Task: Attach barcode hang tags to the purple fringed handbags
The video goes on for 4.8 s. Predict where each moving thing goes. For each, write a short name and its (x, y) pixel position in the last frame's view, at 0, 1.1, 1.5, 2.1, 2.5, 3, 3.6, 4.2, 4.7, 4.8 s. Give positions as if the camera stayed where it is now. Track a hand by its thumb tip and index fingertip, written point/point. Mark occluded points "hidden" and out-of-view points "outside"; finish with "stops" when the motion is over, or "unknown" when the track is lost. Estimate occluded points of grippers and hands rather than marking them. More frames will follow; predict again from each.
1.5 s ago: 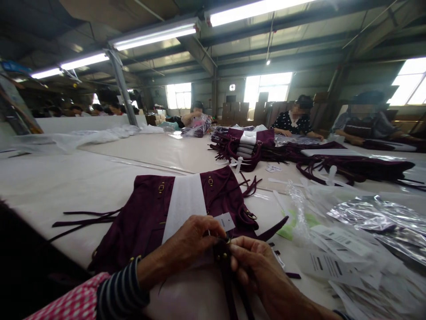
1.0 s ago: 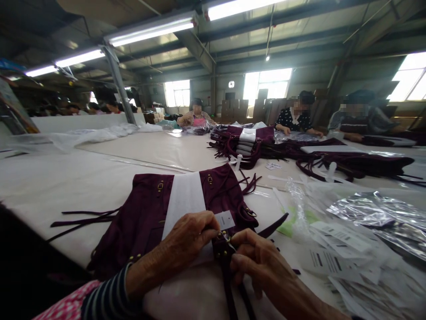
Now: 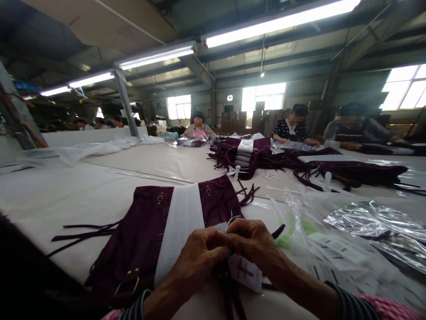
barcode hang tag with string: (244, 270) (243, 270) (242, 274) (246, 266) (234, 240) (229, 238) (230, 247) (227, 247) (231, 259) (231, 259)
left hand: (229, 249)/(231, 245) (227, 236)/(225, 245) (227, 234)/(220, 242) (231, 249)/(223, 256) unknown
right hand: (223, 236)/(227, 243) (231, 237)/(237, 241) (245, 266)/(246, 259) (247, 278)/(248, 261) (244, 242)/(233, 243) (227, 224)/(241, 232) (232, 244)/(246, 243) (230, 242)/(226, 234) (228, 243)/(228, 248) (228, 242)/(229, 247)

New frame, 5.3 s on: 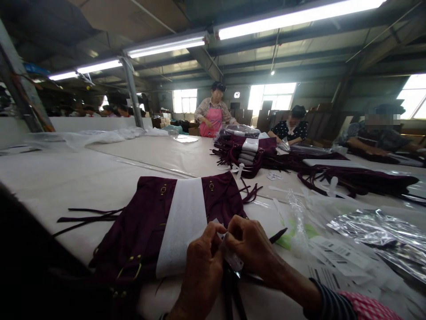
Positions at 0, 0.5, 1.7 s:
barcode hang tag with string: (232, 256) (233, 255) (266, 241)
left hand: (227, 244)/(229, 237) (228, 244)/(229, 237) (266, 234)/(270, 220)
right hand: (231, 236)/(232, 240) (231, 236)/(232, 237) (256, 260)/(262, 268)

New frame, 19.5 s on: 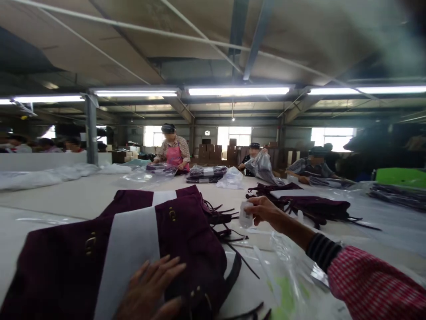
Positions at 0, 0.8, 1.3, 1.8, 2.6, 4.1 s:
barcode hang tag with string: (246, 214) outside outside outside outside outside
right hand: (243, 209)/(244, 213) outside outside (232, 315)/outside (222, 296)/(220, 301) (217, 308)/(215, 315)

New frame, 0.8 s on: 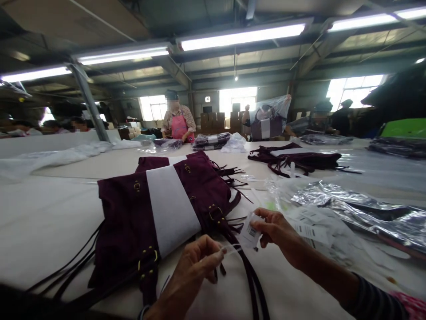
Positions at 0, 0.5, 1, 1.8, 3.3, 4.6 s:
barcode hang tag with string: (251, 230) (234, 225) (239, 219) (231, 216) (239, 229) (233, 219)
left hand: (227, 250)/(219, 259) (236, 226)/(232, 229) (216, 209)/(223, 208) (212, 207)/(216, 205) (215, 196)/(211, 199) (215, 189)/(213, 190)
right hand: (250, 223)/(250, 227) (235, 236)/(228, 230) (233, 209)/(235, 214) (227, 205)/(226, 207) (224, 209)/(224, 211) (231, 220)/(225, 211)

